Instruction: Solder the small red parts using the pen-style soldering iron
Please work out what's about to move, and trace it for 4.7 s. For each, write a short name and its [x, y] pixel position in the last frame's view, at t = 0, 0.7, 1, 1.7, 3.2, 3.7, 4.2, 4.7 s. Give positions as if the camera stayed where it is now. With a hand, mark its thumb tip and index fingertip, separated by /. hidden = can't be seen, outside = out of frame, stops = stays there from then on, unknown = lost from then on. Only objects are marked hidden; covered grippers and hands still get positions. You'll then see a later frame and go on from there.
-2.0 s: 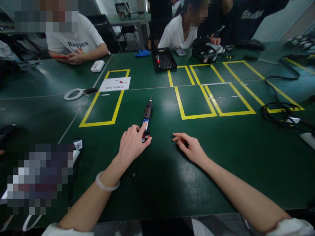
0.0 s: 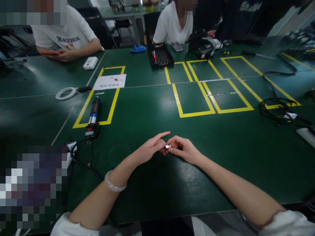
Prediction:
black pen-style soldering iron with blue label: [94, 115] [94, 115] [94, 115] [94, 115] hidden [159, 121] [169, 123] [169, 123]
small red part: [168, 147] [168, 144] [169, 144] [169, 143] [169, 143] [173, 137] stops
left hand: [166, 143]/[170, 135] [168, 147]/[168, 144] stops
right hand: [168, 150]/[167, 147] [169, 146]/[170, 144] [171, 147]/[169, 142] [170, 146]/[169, 144] [170, 146]/[169, 142] [174, 140]/[175, 138] [176, 140]/[174, 140] [180, 138]/[175, 137]

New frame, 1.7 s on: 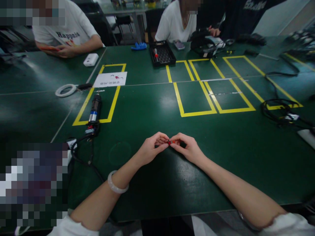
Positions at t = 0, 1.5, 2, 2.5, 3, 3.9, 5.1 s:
black pen-style soldering iron with blue label: [94, 113] hidden [160, 120] [170, 122] [171, 122] [137, 116] [95, 114]
small red part: [170, 142] [170, 142] [174, 136] [174, 137] [175, 138] [136, 133] [100, 123]
right hand: [171, 145]/[170, 143] [171, 145]/[170, 141] [175, 139]/[176, 137] [177, 139]/[175, 139] [181, 137]/[176, 136] [178, 139]/[174, 139] [177, 140]/[172, 140]

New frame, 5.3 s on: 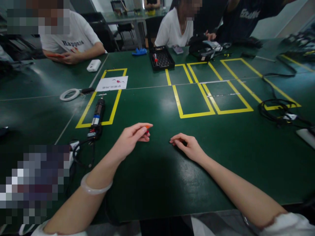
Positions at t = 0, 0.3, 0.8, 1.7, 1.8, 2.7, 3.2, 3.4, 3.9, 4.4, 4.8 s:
black pen-style soldering iron with blue label: [97, 117] [97, 117] [97, 117] [97, 117] [97, 117] [97, 117] [102, 118] [115, 119] [152, 121] [165, 124] [165, 124]
small red part: [147, 130] [167, 144] [170, 143] [169, 143] [170, 142] [169, 142] [169, 142] [168, 141] [170, 140] [173, 138] [172, 138]
left hand: [145, 128]/[149, 127] [168, 141]/[171, 134] [169, 144]/[168, 143] [168, 146]/[168, 143] [168, 145]/[167, 142] [103, 134]/[94, 127] [110, 135]/[100, 125] [123, 136]/[114, 125] [158, 143]/[152, 127] [171, 147]/[165, 129] [171, 147]/[164, 129]
right hand: [175, 141]/[171, 141] [170, 146]/[168, 143] [169, 147]/[169, 141] [170, 147]/[170, 142] [170, 146]/[170, 142] [171, 145]/[170, 142] [170, 145]/[170, 141] [170, 145]/[170, 141] [171, 143]/[171, 140] [174, 141]/[172, 138] [176, 141]/[172, 137]

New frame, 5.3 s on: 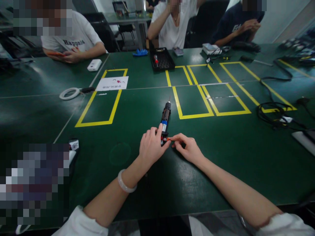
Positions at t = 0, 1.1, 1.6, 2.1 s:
black pen-style soldering iron with blue label: [165, 121] [98, 116] stops
small red part: [166, 139] [99, 129] [100, 129] [151, 131]
left hand: [169, 141]/[162, 125] [104, 128]/[94, 121] [103, 129]/[95, 127] [151, 131]/[155, 127]

